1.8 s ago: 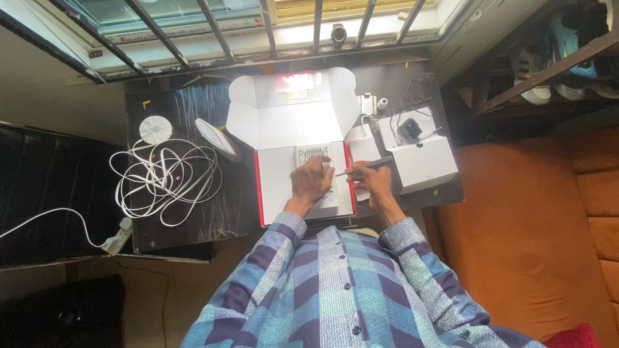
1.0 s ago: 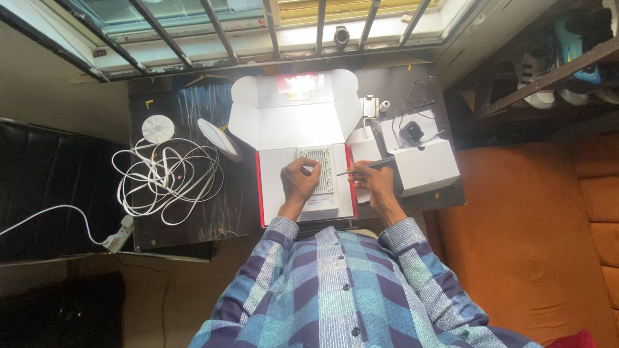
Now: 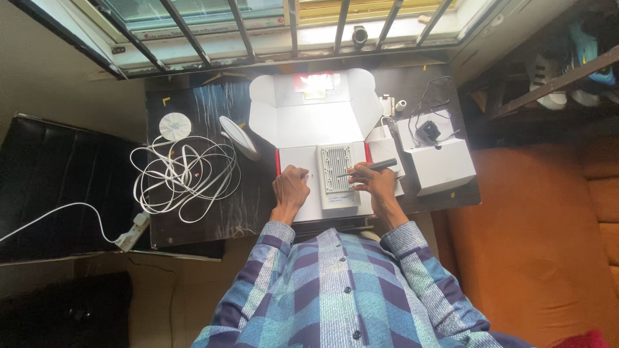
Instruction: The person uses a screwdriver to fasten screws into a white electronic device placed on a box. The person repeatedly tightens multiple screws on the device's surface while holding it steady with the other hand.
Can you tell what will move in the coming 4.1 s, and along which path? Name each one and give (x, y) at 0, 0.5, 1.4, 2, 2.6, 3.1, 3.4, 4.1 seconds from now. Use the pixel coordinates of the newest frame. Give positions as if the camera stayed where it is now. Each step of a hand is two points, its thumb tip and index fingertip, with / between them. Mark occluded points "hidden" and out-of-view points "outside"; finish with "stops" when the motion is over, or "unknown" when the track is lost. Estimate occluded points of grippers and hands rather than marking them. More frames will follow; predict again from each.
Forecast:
black-handled screwdriver: (372, 167) (364, 179) (378, 176) (372, 173) (361, 170) (363, 173) (359, 180) (364, 180)
left hand: (305, 178)/(306, 172) (329, 184)/(330, 181) (347, 186)/(348, 178) (350, 185)/(349, 178) (352, 184)/(354, 179) (348, 183)/(352, 179) (347, 188)/(345, 168) (356, 192)/(349, 159)
right hand: (359, 167)/(356, 167) (349, 176)/(347, 176) (368, 176)/(368, 174) (360, 175)/(365, 173) (345, 176)/(361, 175) (358, 175)/(366, 173) (354, 176)/(368, 181) (361, 183)/(371, 183)

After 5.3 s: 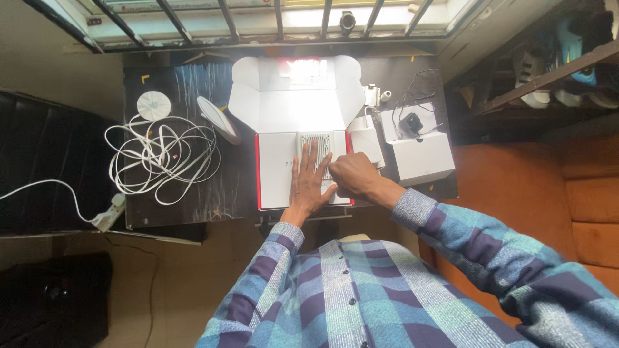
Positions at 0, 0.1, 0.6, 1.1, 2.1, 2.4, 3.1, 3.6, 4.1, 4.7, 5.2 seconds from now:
right hand: (341, 181)/(344, 177) (345, 183)/(345, 178) (340, 172)/(344, 174) (335, 167)/(351, 171) (332, 172)/(341, 165) (338, 174)/(342, 144) (339, 171)/(341, 143) (340, 168)/(349, 154) (337, 168)/(352, 157) (332, 170)/(345, 154) (339, 178)/(344, 149)

